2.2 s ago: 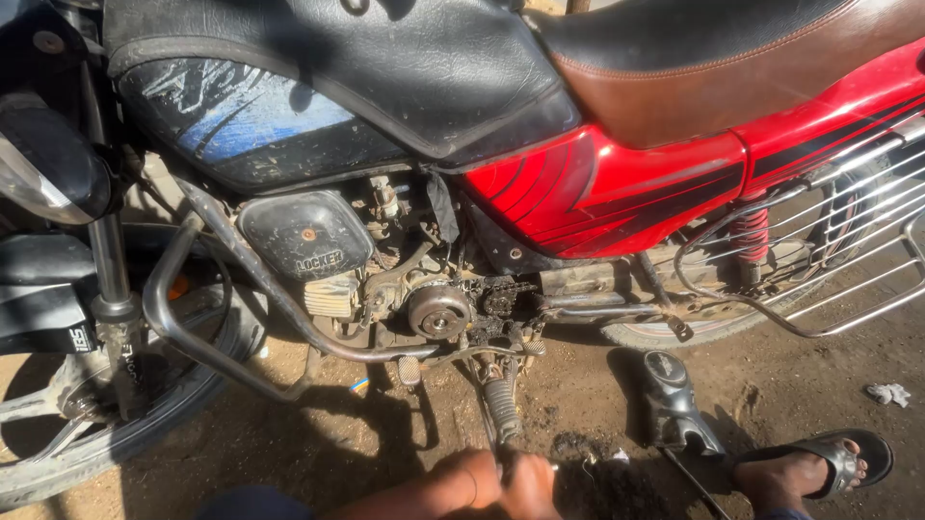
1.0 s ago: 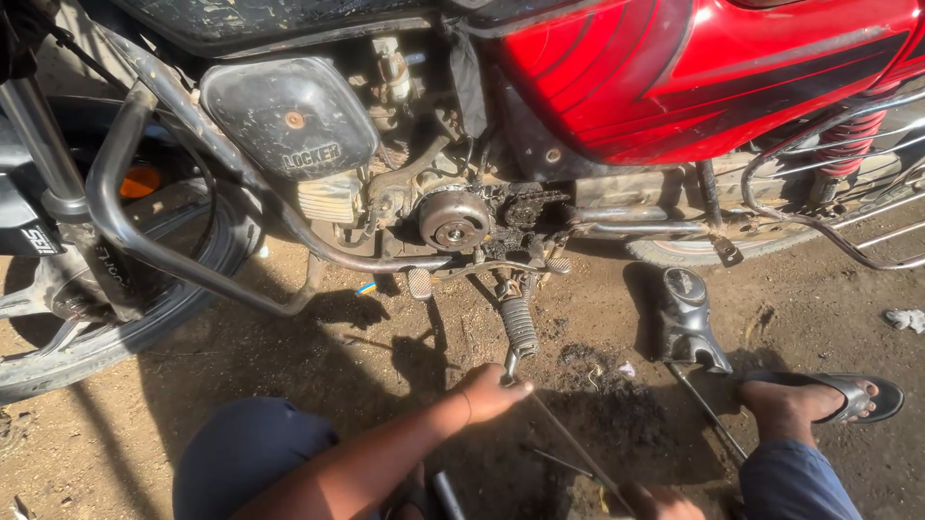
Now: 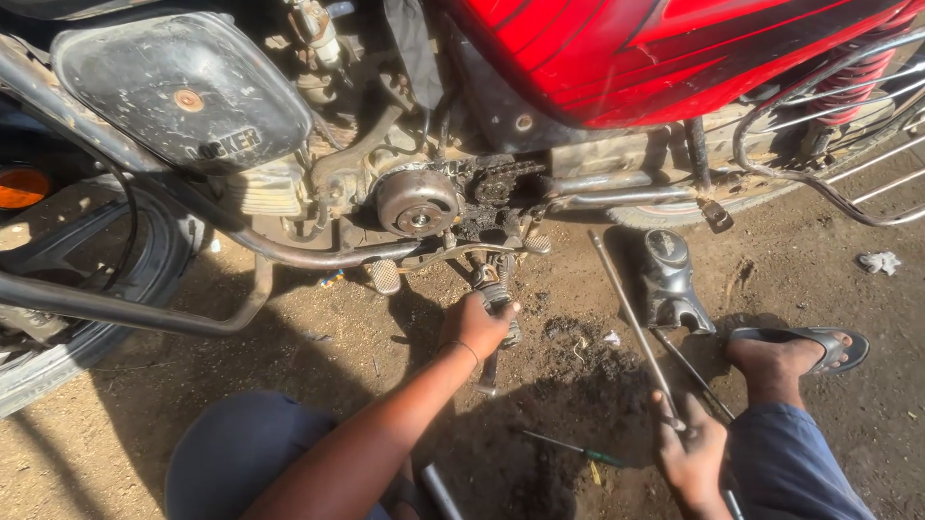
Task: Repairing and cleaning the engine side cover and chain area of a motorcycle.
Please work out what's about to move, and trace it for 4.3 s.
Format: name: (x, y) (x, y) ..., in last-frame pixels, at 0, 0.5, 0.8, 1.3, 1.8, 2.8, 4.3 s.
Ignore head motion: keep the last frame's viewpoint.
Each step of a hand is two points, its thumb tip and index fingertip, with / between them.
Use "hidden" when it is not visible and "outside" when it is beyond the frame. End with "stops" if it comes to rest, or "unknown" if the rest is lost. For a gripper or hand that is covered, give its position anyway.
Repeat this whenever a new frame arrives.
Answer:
T-handle socket wrench: (636, 329) (589, 322) (553, 273) (534, 252) (531, 258) (536, 226) (573, 370)
left hand: (518, 305)/(500, 309) (527, 323)/(491, 318) (524, 322)/(487, 319) (522, 322)/(498, 335) (524, 329)/(482, 308) (637, 314)/(610, 306) (445, 297)/(452, 296)
right hand: (656, 401)/(659, 404) (623, 406)/(621, 408) (574, 341)/(575, 337) (539, 328)/(544, 322) (570, 318)/(565, 311) (610, 306)/(588, 295) (586, 449)/(589, 455)

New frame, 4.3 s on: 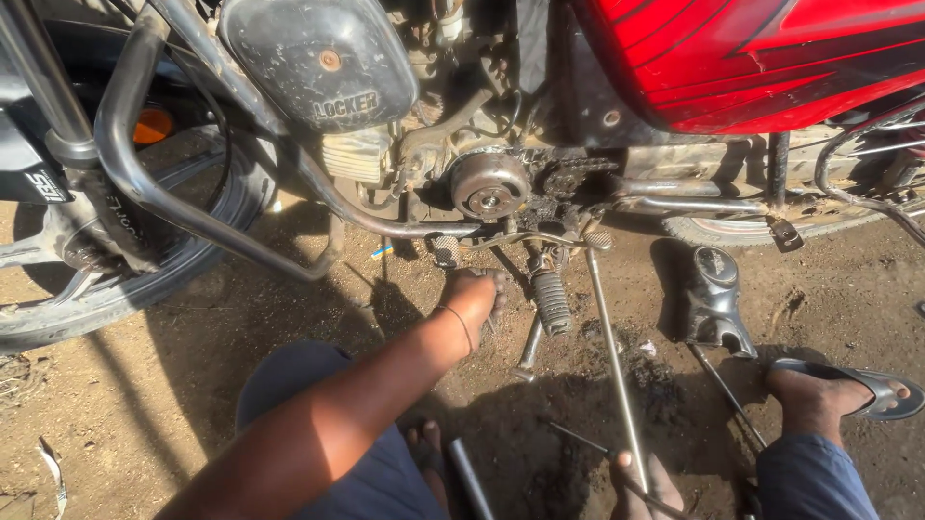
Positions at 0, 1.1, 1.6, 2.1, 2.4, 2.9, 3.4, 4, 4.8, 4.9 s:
T-handle socket wrench: (617, 376) hidden (481, 426) (471, 428) (464, 418) stops
round metal flywheel rotor: (490, 186) (490, 186) (490, 186) (490, 186) (490, 186) (463, 208) (473, 211) (479, 224) (474, 207) (475, 204)
small thin metal pin: hidden hidden (441, 191) (410, 193) (404, 202) (415, 214) (451, 200) (417, 228) hidden hidden
left hand: (500, 281)/(507, 283) (469, 216)/(487, 214) (450, 202)/(432, 206) (427, 195)/(423, 207) (428, 204)/(432, 214) (433, 220)/(426, 227) (459, 213)/(445, 214) (432, 215)/(442, 230) (403, 263)/(417, 266) (429, 258)/(441, 262)

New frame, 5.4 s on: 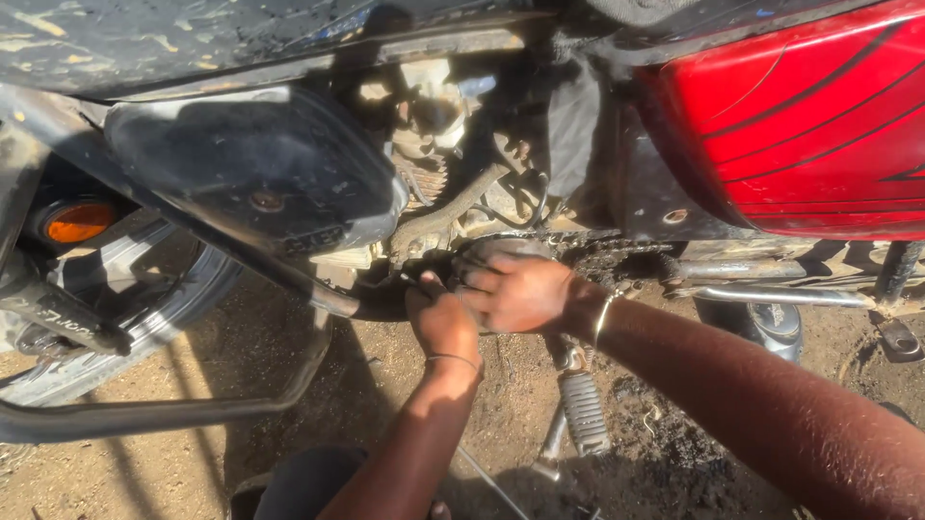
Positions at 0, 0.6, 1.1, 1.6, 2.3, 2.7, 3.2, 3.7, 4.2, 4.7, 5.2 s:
round metal flywheel rotor: (509, 257) (509, 256) (488, 258) (495, 263) (495, 263) (495, 263) (484, 259) (487, 258) (487, 258) (489, 264) (482, 265)
small thin metal pin: hidden (409, 274) (418, 265) (417, 266) (419, 270) (421, 269) (419, 260) (424, 258) (424, 256) (413, 267) (423, 279)
left hand: (421, 276)/(435, 280) (422, 267)/(429, 273) (434, 260)/(449, 276) (432, 260)/(448, 275) (428, 261)/(450, 270) (428, 260)/(446, 263) (436, 255)/(452, 271) (440, 252)/(445, 269) (443, 258)/(445, 268) (429, 259)/(447, 274) (441, 273)/(458, 286)
right hand: (488, 306)/(480, 294) (490, 305)/(475, 289) (464, 299)/(491, 250) (507, 317)/(534, 277) (538, 298)/(559, 279) (496, 339)/(489, 316) (472, 291)/(539, 246) (472, 291)/(544, 248) (475, 286)/(556, 247) (466, 294)/(546, 251) (456, 300)/(534, 247)

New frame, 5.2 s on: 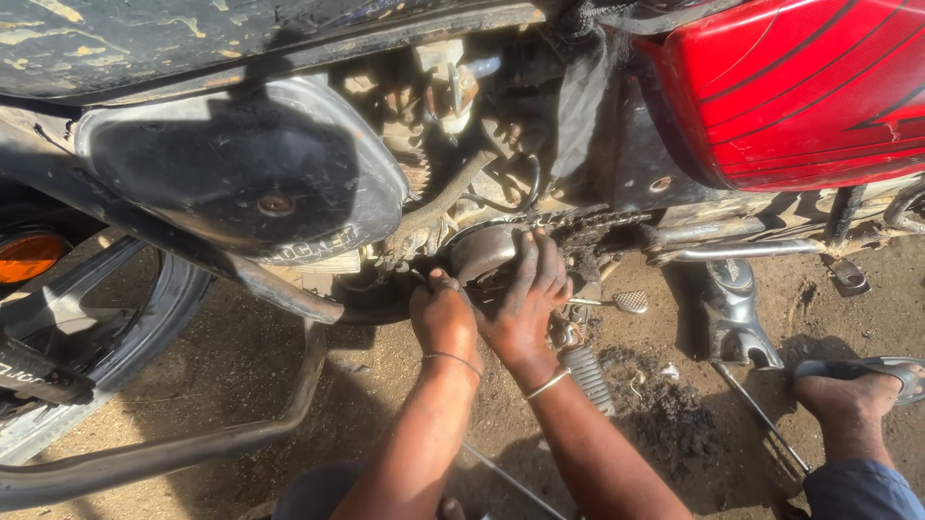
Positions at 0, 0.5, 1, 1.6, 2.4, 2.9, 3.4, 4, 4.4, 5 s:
round metal flywheel rotor: (488, 254) (494, 251) (492, 250) (526, 267) stops
small thin metal pin: (418, 276) (423, 270) (427, 264) (434, 244) hidden hidden (502, 284) hidden hidden hidden
silver engine side cover: (737, 312) (737, 312) (737, 312) (737, 312) (700, 287) (728, 308) (775, 342) (785, 377) stops
left hand: (436, 268)/(453, 280) (438, 265)/(458, 276) (439, 259)/(458, 263) (450, 247)/(469, 255) (448, 354)/(438, 349) (490, 254)/(490, 207) (517, 298)/(524, 299) (552, 309)/(562, 307) (540, 313)/(553, 316) (545, 328)/(558, 317)
right hand: (451, 293)/(526, 233) (455, 280)/(547, 231) (454, 277)/(546, 229) (562, 473)/(565, 461) (659, 329)/(697, 304) unknown

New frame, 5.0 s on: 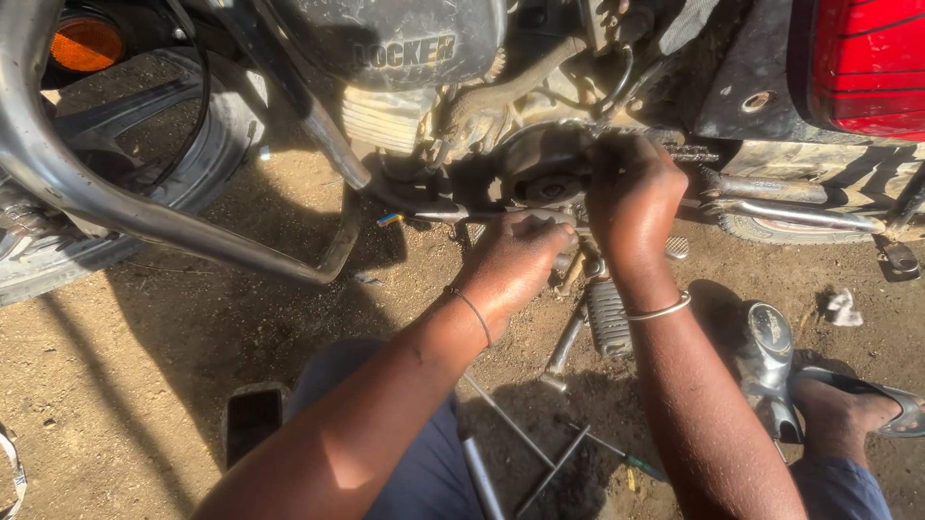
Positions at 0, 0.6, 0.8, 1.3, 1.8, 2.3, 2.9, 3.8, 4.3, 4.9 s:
small thin metal pin: hidden hidden hidden hidden (604, 203) (606, 202) (595, 195) (598, 196) (584, 270) (569, 353)
left hand: (567, 231)/(579, 229) (556, 232)/(570, 227) (555, 237)/(568, 231) (555, 243)/(570, 232) (509, 250)/(513, 244) (536, 250)/(543, 244) (536, 249)/(540, 242) (541, 261)/(544, 253) (546, 307)/(529, 298) (560, 302)/(576, 243)
right hand: (602, 140)/(606, 145) (611, 146)/(613, 149) (606, 137)/(607, 154) (613, 140)/(612, 154) (619, 236)/(616, 228) (612, 230)/(611, 224) (585, 226)/(592, 226) (589, 219)/(598, 218) (591, 278)/(601, 274) (578, 379)/(587, 374)

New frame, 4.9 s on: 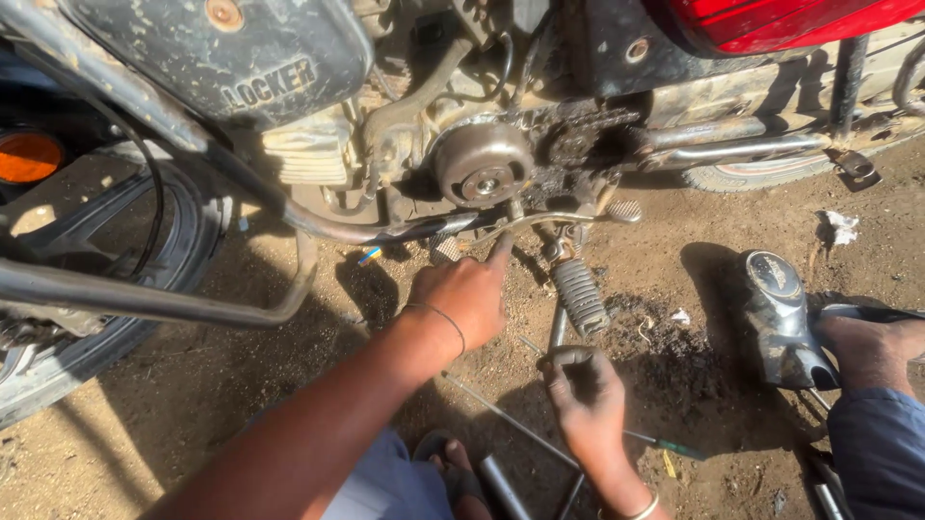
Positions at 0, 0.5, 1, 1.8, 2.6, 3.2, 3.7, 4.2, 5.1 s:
round metal flywheel rotor: (484, 163) (469, 177) (472, 171) (478, 162) (477, 169) (467, 157) (466, 163) (480, 166) (441, 173)
small thin metal pin: (532, 348) (558, 328) (546, 333) (546, 335) (540, 333) (530, 326) (527, 335) (535, 330) hidden
left hand: (498, 300)/(503, 240) (498, 250)/(501, 193) (481, 151)/(476, 180) (507, 144)/(439, 188) (453, 159)/(481, 192) (470, 126)/(450, 142) (449, 136)/(442, 149) (457, 132)/(466, 130) (387, 214)/(374, 225)
right hand: (547, 372)/(554, 365) (574, 355)/(574, 339) (567, 355)/(564, 340) (563, 356)/(561, 344) (555, 353)/(553, 341) (546, 342)/(541, 332) (552, 353)/(545, 342) (563, 345)/(553, 332) (523, 397)/(525, 405)

